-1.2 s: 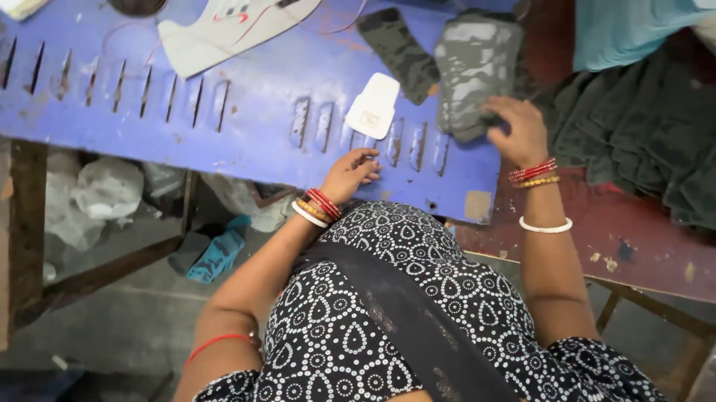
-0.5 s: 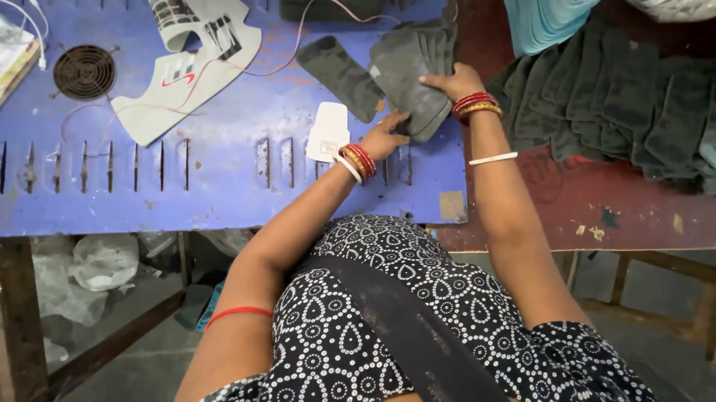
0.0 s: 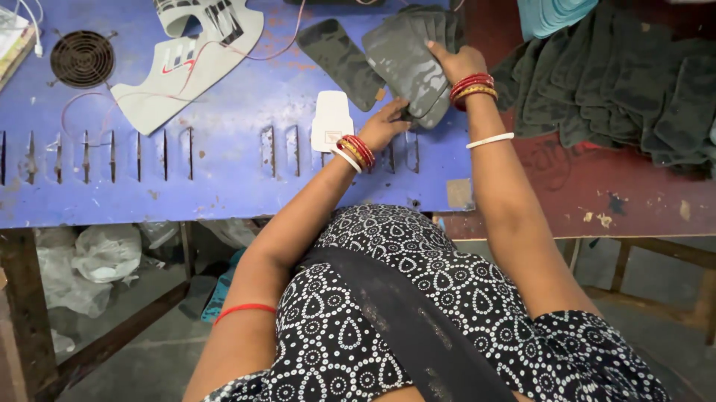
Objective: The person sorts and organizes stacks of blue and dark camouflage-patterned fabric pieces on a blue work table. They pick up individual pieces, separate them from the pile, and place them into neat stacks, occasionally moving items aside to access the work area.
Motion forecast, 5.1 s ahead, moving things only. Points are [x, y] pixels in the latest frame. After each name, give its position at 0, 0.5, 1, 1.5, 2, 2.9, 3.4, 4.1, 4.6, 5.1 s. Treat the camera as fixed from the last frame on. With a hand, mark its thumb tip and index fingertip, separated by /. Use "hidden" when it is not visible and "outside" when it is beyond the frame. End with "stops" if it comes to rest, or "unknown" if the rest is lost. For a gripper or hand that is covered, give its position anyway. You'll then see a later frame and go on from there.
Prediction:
stack of dark camouflage fabric pieces: [412, 63] [409, 64] [422, 79] [417, 96] [436, 90] [414, 92] [423, 91] [410, 96] [414, 65] outside
left hand: [409, 127]/[407, 100] [399, 124]/[404, 109] [364, 118]/[345, 85] [380, 121]/[349, 59] [409, 107]/[420, 46] [371, 123]/[355, 69] [382, 118]/[384, 76] [364, 112]/[373, 60] [379, 81]/[377, 32] outside
right hand: [431, 43]/[459, 59] [415, 79]/[439, 46] [446, 112]/[446, 58] [453, 119]/[469, 61] [447, 112]/[482, 48] [452, 124]/[499, 66] [439, 120]/[485, 52] [444, 121]/[479, 59] [438, 90]/[458, 52] [439, 12]/outside

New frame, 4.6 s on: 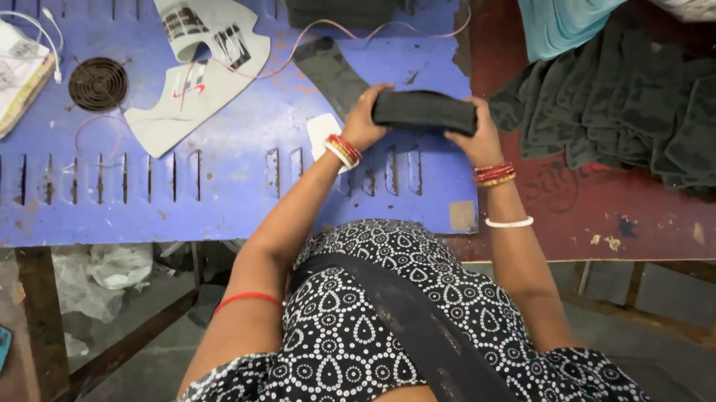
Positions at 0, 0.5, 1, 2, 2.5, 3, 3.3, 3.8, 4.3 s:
stack of dark camouflage fabric pieces: [424, 112] [407, 22] outside outside outside outside outside outside hidden
single dark camouflage fabric piece: [331, 76] [331, 76] [331, 76] [354, 58] outside outside outside outside hidden
left hand: [390, 123]/[389, 80] [364, 51]/outside outside [284, 159]/[278, 146] [285, 161]/[282, 150] [284, 160]/[281, 150] [284, 160]/[281, 150] [281, 158]/[279, 148] [287, 167]/[285, 159]
right hand: [447, 133]/[467, 99] [448, 64]/[463, 26] outside [373, 83]/[386, 65] outside unknown

